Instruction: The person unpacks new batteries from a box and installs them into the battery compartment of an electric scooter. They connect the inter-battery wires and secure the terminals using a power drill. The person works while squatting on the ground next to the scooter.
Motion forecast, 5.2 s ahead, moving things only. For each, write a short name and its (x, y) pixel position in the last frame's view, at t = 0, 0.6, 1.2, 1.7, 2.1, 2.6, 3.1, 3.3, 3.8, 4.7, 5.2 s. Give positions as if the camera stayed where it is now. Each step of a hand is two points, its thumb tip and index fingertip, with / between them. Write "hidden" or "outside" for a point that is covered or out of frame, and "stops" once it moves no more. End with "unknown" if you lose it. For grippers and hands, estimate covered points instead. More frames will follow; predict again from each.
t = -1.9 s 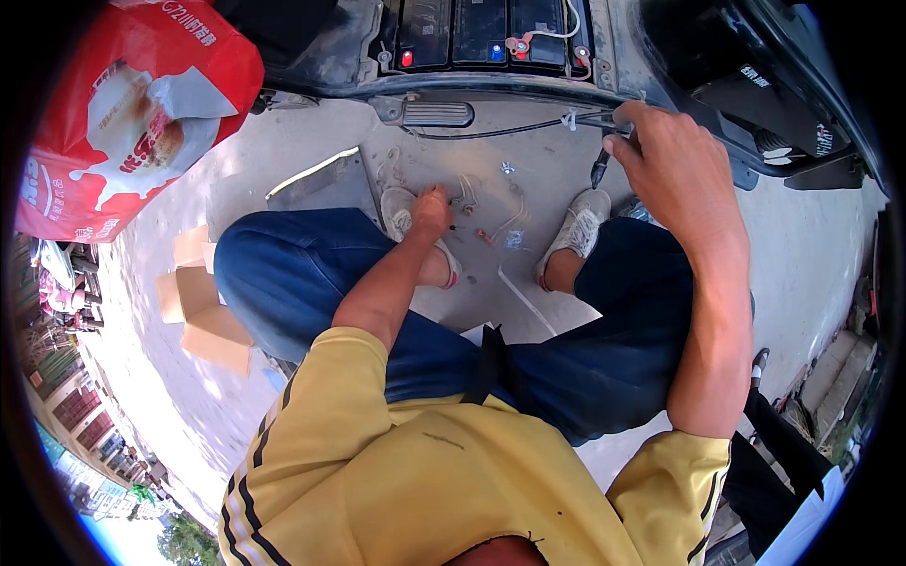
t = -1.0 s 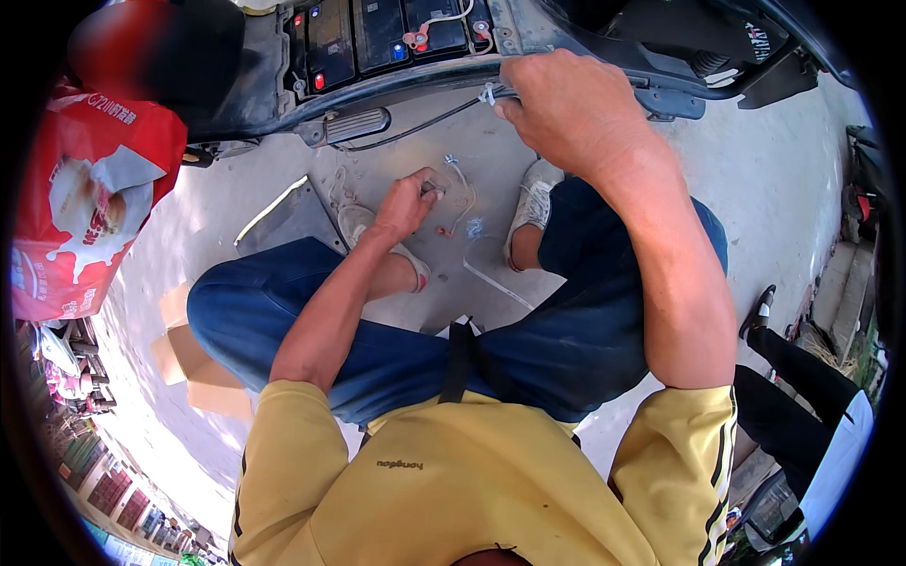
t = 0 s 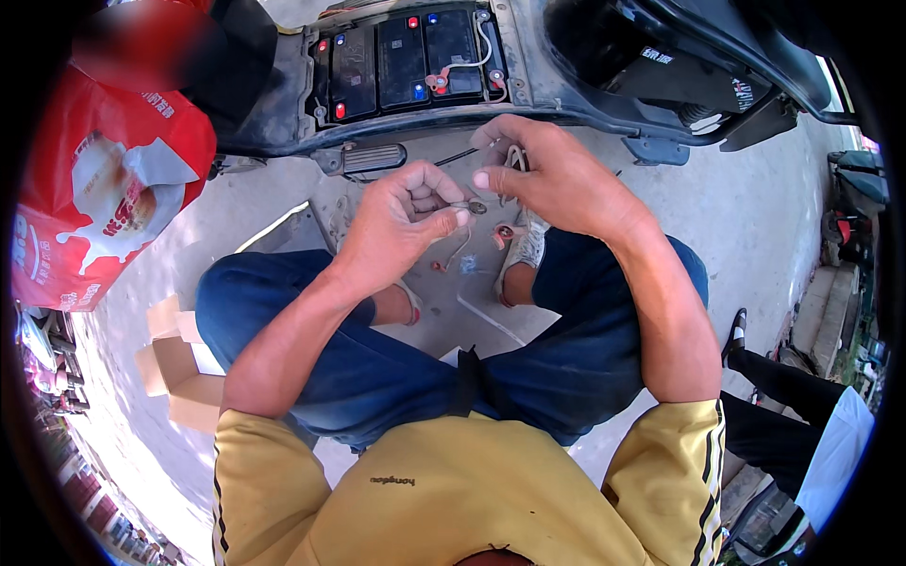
short white battery wire with red and grey terminal caps: (512, 173) (476, 158) (464, 152) (448, 214) (460, 201) (477, 152) (496, 135) (493, 135) (471, 168) (547, 113) (555, 114)
left hand: (462, 216)/(456, 204) (477, 199)/(453, 166) (456, 181)/(453, 165) (433, 180)/(453, 171) (444, 174)/(464, 156) (439, 161)/(466, 157) (436, 155)/(456, 152) (434, 160)/(451, 156) (442, 167)/(458, 147) (434, 208)/(440, 195) (439, 209)/(437, 196)
right hand: (485, 172)/(487, 147) (497, 189)/(494, 179) (479, 189)/(485, 174) (477, 205)/(476, 196) (488, 202)/(485, 191) (478, 190)/(482, 174) (474, 176)/(469, 158) (474, 182)/(470, 167) (478, 179)/(477, 163) (561, 117)/(553, 109) (569, 116)/(561, 110)

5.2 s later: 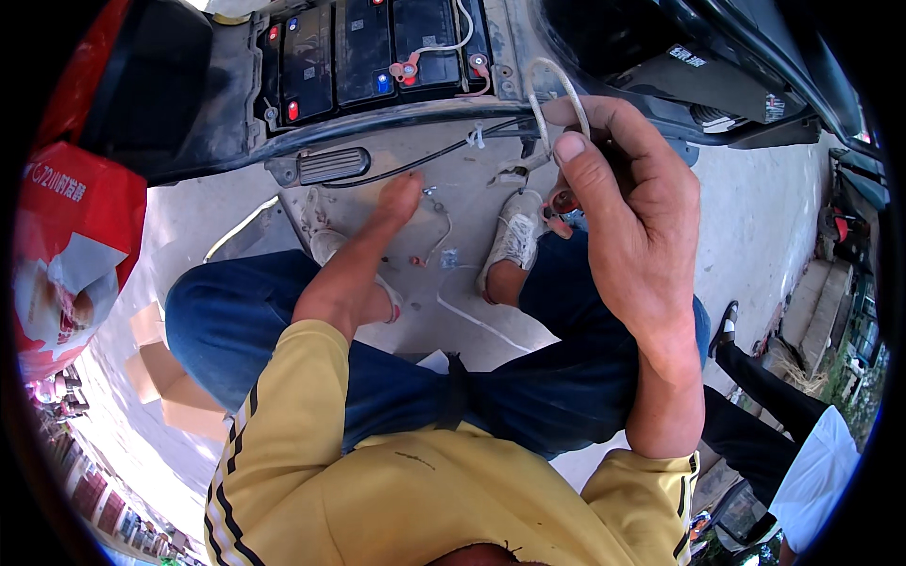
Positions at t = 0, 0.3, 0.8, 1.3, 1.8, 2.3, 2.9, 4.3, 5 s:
short white battery wire with red and grey terminal caps: (551, 127) (550, 120) (521, 99) (482, 82) (484, 69) (469, 84) (459, 90) (484, 83) (495, 92)
small metal terminal screw: hidden hidden (428, 204) (345, 153) hidden hidden hidden hidden hidden
left hand: (418, 195)/(416, 180) (411, 192)/(411, 180) (437, 216)/(444, 213) (328, 137)/(358, 136) (429, 183)/(451, 171) (390, 111)/(406, 81) (403, 134)/(403, 107) (421, 163)/(425, 138) (436, 180)/(445, 156)
right hand: (570, 141)/(560, 127) (573, 132)/(555, 120) (536, 103)/(514, 88) (481, 106)/(478, 67) (487, 76)/(497, 42) (466, 103)/(475, 67) (460, 111)/(463, 85) (474, 102)/(475, 87) (485, 104)/(479, 84)

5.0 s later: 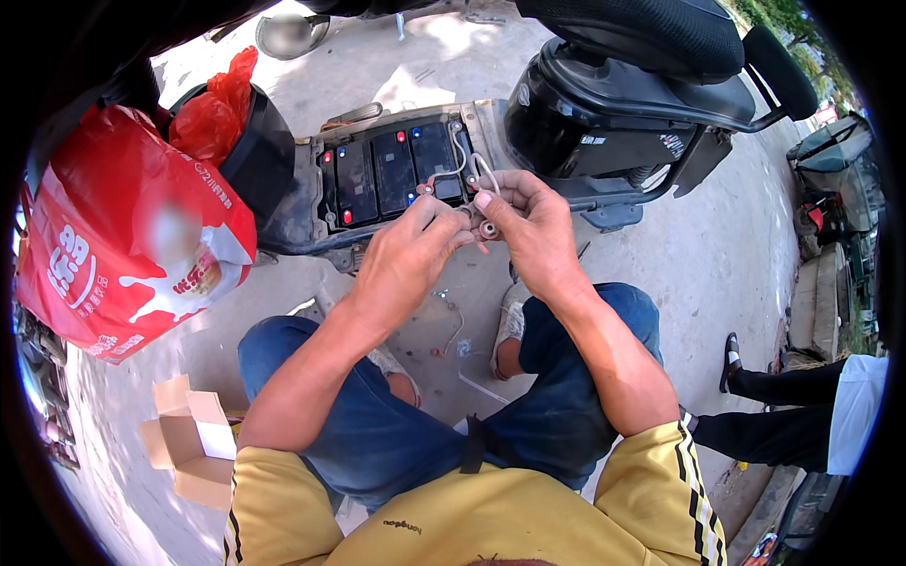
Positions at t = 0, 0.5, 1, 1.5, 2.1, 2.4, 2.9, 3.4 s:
left hand: (459, 240)/(463, 223) (450, 227)/(451, 216) (457, 233)/(455, 218) (447, 230)/(453, 212) (440, 235)/(446, 216) (438, 234)/(449, 220) (437, 239)/(455, 222) (438, 225)/(445, 210)
right hand: (480, 195)/(476, 186) (484, 198)/(480, 194) (478, 202)/(475, 197) stops

